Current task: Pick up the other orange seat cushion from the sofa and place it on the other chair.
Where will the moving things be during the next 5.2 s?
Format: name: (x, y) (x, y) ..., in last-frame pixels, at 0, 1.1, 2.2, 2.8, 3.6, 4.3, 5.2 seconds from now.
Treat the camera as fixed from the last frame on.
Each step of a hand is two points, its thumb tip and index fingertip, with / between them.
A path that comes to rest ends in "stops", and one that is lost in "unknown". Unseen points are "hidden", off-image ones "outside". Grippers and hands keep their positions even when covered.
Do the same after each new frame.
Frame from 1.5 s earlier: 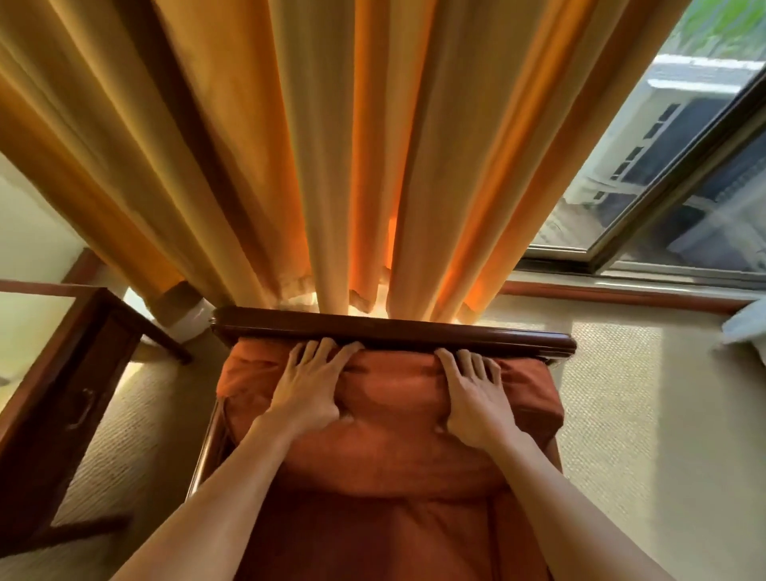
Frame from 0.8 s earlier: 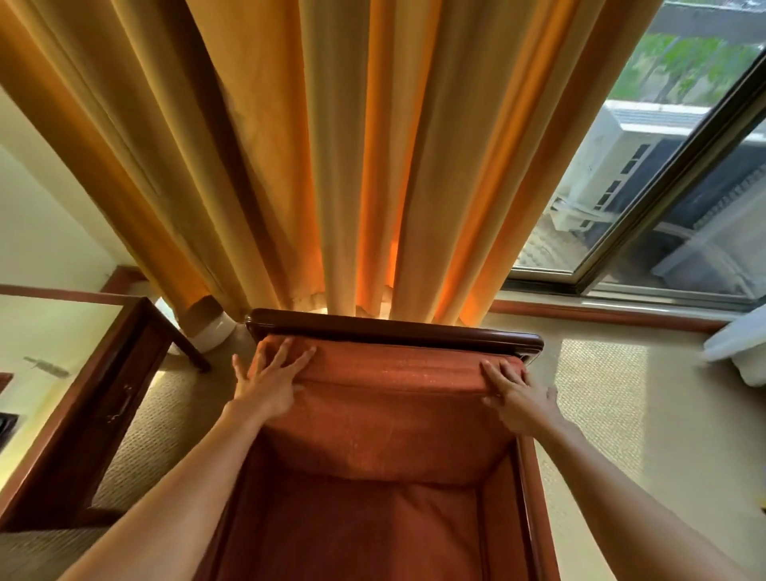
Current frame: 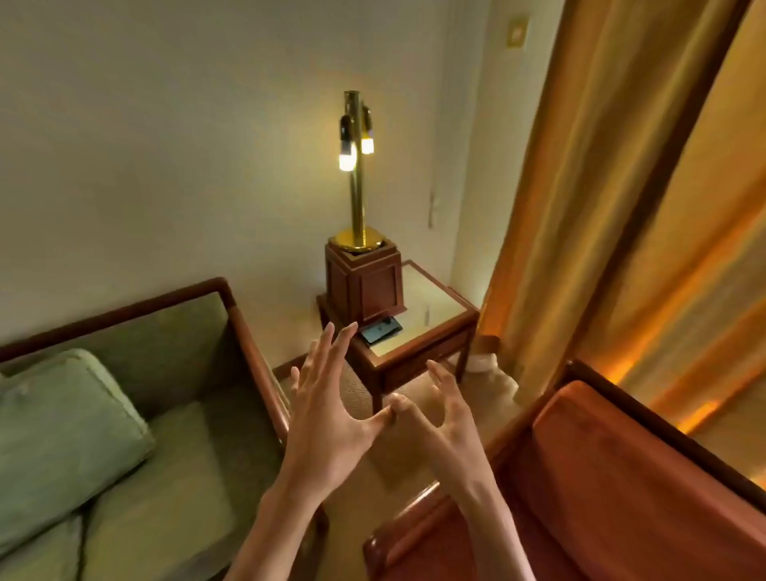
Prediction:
left hand: (407, 406)/(353, 320) outside outside outside outside outside outside
right hand: (393, 395)/(427, 352) outside outside outside outside outside outside

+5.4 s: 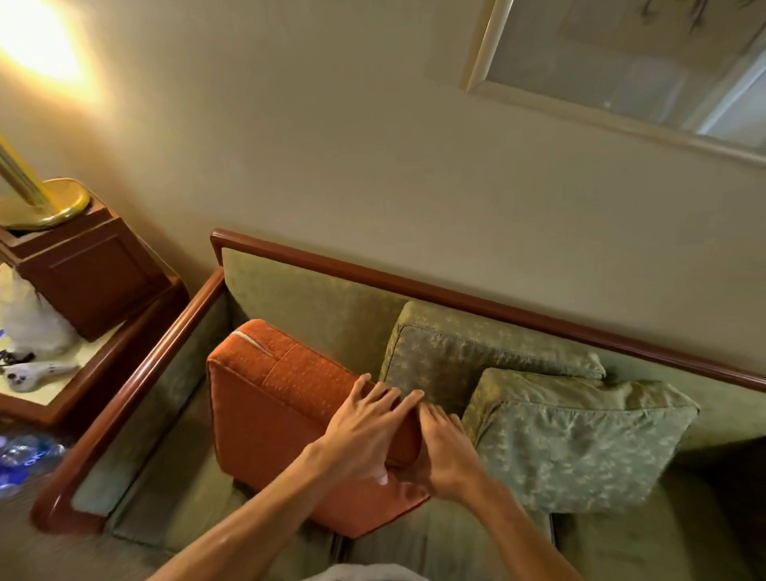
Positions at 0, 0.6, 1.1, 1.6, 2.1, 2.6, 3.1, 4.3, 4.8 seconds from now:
orange seat cushion: (311, 425) (353, 449) (332, 446) (334, 469) outside hidden hidden outside outside
left hand: (388, 482)/(420, 383) (273, 455)/(278, 370) (294, 469)/(296, 387) (308, 493)/(294, 446) outside unknown
right hand: (382, 479)/(411, 396) (359, 469)/(376, 390) (343, 469)/(363, 397) (347, 484)/(355, 436) outside unknown

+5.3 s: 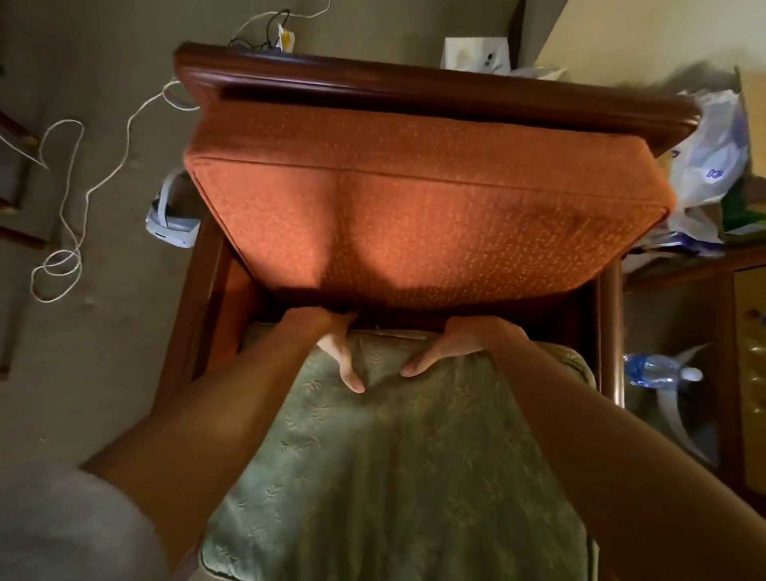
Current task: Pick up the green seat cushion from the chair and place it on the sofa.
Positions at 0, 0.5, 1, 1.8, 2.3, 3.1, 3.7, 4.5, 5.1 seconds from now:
green patterned cushion: (401, 461) (391, 544) outside hidden outside outside hidden hidden hidden
left hand: (365, 396)/(359, 316) outside/(353, 442) unknown
right hand: (408, 379)/(440, 354) outside/(469, 455) unknown

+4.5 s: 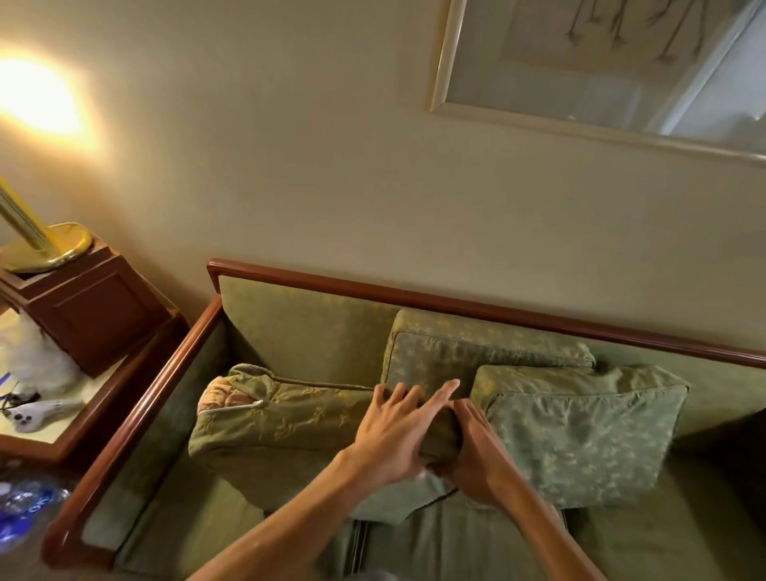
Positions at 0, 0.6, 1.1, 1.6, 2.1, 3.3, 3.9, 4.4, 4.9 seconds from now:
green patterned cushion: (329, 443) (340, 459) (301, 476) (307, 449) (289, 350) (303, 353) (295, 355) stops
left hand: (428, 471)/(450, 373) (254, 459)/(262, 369) (223, 494)/(204, 416) (263, 431)/(268, 382) (254, 316)/(261, 279) (269, 316)/(261, 272) (262, 301)/(253, 266) (385, 339)/(378, 302) (624, 428)/(578, 367)
right hand: (423, 467)/(437, 406) (359, 482)/(369, 403) (358, 497)/(363, 432) (338, 431)/(344, 391) (321, 332)/(335, 296) (336, 333)/(344, 290) (323, 321)/(347, 284) (453, 362)/(498, 333) (714, 468)/(752, 425)

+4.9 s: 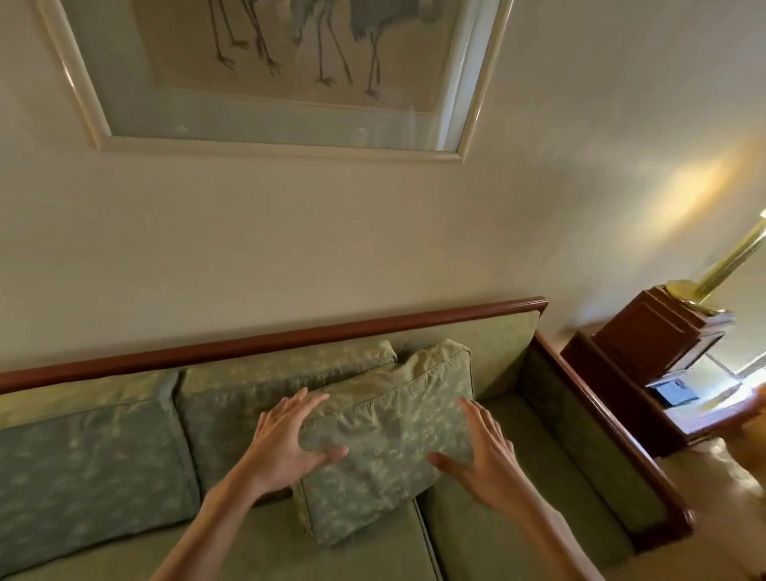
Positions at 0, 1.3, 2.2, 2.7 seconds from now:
green patterned cushion: (383, 437) (422, 463) (490, 418) (467, 382)
left hand: (347, 450)/(327, 390) (417, 469)/(387, 426) (469, 404)/(448, 362) (448, 369)/(432, 332)
right hand: (426, 453)/(462, 391) (490, 414)/(461, 387) (575, 379)/(548, 350) (542, 343)/(528, 310)

